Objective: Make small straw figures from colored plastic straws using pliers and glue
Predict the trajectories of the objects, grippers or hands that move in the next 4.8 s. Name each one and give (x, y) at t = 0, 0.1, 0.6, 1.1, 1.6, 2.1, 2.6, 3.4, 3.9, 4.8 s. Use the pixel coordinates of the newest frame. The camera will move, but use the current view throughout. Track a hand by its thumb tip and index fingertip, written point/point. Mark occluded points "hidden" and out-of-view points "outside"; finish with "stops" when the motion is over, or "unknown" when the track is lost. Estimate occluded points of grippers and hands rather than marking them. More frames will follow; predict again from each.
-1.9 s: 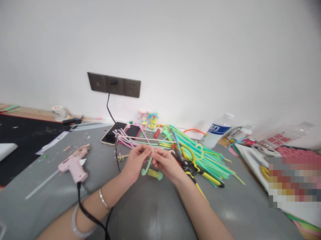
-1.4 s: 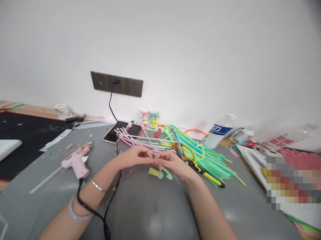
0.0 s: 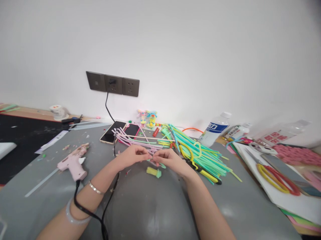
green pipe cleaner with curled ends: (157, 162) (156, 161) (152, 152) (151, 148) (151, 150) (151, 149) (151, 152) (154, 144) (153, 145) (167, 134)
left hand: (153, 157)/(150, 161) (153, 156)/(149, 162) (152, 154)/(150, 156) (150, 146)/(148, 149) (151, 152)/(150, 155) (149, 147)/(148, 152) (150, 145)/(148, 150) (153, 148)/(152, 147) (151, 147)/(151, 146) (153, 169)/(154, 167)
right hand: (152, 158)/(152, 164) (152, 158)/(152, 161) (155, 149)/(155, 154) (153, 147)/(154, 153) (152, 149)/(154, 154) (153, 149)/(153, 155) (151, 150)/(150, 153) (155, 147)/(158, 149) (157, 145)/(161, 150) (170, 139)/(172, 141)

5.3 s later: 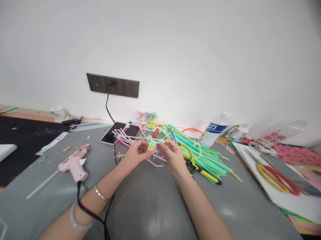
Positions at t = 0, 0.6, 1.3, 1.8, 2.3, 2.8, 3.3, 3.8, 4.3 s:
green pipe cleaner with curled ends: (155, 140) (153, 141) (154, 140) (168, 135) (173, 135) (152, 169) (150, 175) stops
yellow coiled figure with green end: (151, 147) (152, 147) (152, 147) (149, 165) (151, 166) (141, 154) (138, 154) stops
left hand: (156, 152)/(148, 150) (156, 153)/(149, 150) (156, 153)/(150, 151) (149, 167)/(147, 168) (148, 169)/(150, 167) (136, 155)/(142, 155) (138, 148)/(144, 147) (137, 143)/(141, 141) (143, 146)/(147, 145)
right hand: (161, 144)/(163, 144) (159, 145)/(160, 145) (160, 144)/(161, 145) (174, 138)/(177, 141) (180, 138)/(183, 140) (154, 163)/(158, 165) (195, 141)/(195, 147) (196, 143)/(198, 149) (194, 146)/(200, 150)

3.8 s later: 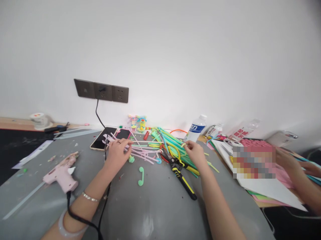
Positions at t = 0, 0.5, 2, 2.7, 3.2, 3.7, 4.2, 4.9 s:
pale yellow pipe cleaner: hidden hidden (138, 173) (130, 175) (128, 176) (127, 178) (127, 172) (130, 171)
black and yellow pliers: (179, 171) (179, 171) (179, 171) (179, 171) (179, 171) (179, 171) (178, 169) (198, 176)
left hand: (129, 147)/(133, 145) (135, 149)/(139, 147) (144, 157)/(147, 149) (144, 156)/(145, 161) (145, 162)/(149, 164) (147, 167)/(150, 170) (142, 154)/(143, 160) (144, 148)/(138, 157)
right hand: (182, 143)/(184, 148) (180, 145)/(185, 149) (154, 152)/(139, 149) (159, 158)/(159, 161) (160, 170)/(163, 174) (162, 177)/(167, 182) (178, 172)/(183, 173) (195, 185)/(200, 191)

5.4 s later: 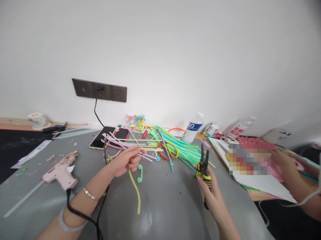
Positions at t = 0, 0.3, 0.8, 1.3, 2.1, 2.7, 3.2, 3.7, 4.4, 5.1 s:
pale yellow pipe cleaner: (130, 173) (131, 168) (127, 154) (128, 152) (134, 171) (177, 142) hidden hidden hidden hidden
black and yellow pliers: (203, 172) (193, 174) (188, 172) (177, 172) (173, 174) stops
pale yellow pipe cleaner: hidden hidden hidden hidden hidden hidden hidden hidden (149, 140) (160, 135)
left hand: (142, 148)/(143, 155) (136, 143)/(139, 147) (126, 138)/(128, 140) (130, 141)/(132, 139) (147, 157)/(148, 162) (131, 140)/(131, 138) (131, 140)/(132, 140) stops
right hand: (198, 176)/(200, 165) (185, 174)/(190, 167) (183, 176)/(189, 166) (175, 175)/(179, 163) (154, 163)/(152, 163) (180, 145)/(179, 143) (157, 142)/(154, 145) (156, 135)/(156, 137) (154, 140)/(151, 140) (160, 123)/(159, 126)

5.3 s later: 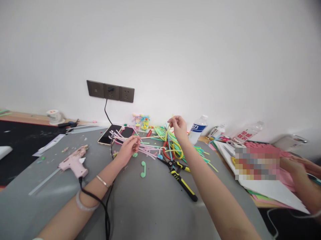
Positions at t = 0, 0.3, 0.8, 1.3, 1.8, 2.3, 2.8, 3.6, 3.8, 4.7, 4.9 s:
pale yellow pipe cleaner: (169, 130) (159, 133) (170, 137) (170, 137) (150, 146) (153, 137) (156, 135) (155, 141) (155, 141) (148, 142) (146, 143)
left hand: (139, 139)/(140, 140) (140, 140)/(141, 141) (134, 136)/(134, 136) (138, 138)/(139, 140) (152, 153)/(150, 151) (140, 139)/(141, 142) (145, 142)/(144, 143) (153, 156)/(150, 157) (154, 159)/(151, 160) (157, 165)/(153, 166) (157, 166)/(152, 168)
right hand: (172, 117)/(172, 121) (158, 130)/(158, 129) (171, 136)/(172, 136) (172, 135)/(171, 137) (152, 146)/(150, 148) (167, 141)/(166, 148) (181, 142)/(178, 147) (160, 142)/(158, 146) (159, 142)/(157, 146) unknown

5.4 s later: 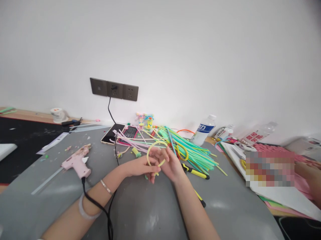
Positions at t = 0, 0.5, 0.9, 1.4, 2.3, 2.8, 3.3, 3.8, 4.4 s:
pale yellow pipe cleaner: (155, 143) (160, 147) (164, 154) (157, 152) (159, 149) (158, 147) (156, 149) (154, 151) (151, 145)
left hand: (164, 170)/(155, 173) (163, 163)/(152, 174) (163, 164)/(149, 172) (160, 159)/(148, 164) (156, 153)/(151, 154) (153, 148)/(152, 149) (155, 152)/(155, 151) (155, 149)/(153, 150) (140, 135)/(139, 137)
right hand: (167, 146)/(168, 162) (173, 144)/(173, 163) (178, 144)/(168, 160) (161, 153)/(160, 145) (166, 148)/(165, 151) (164, 149)/(163, 151) (162, 149)/(162, 152) (156, 152)/(158, 157) (166, 149)/(167, 158)

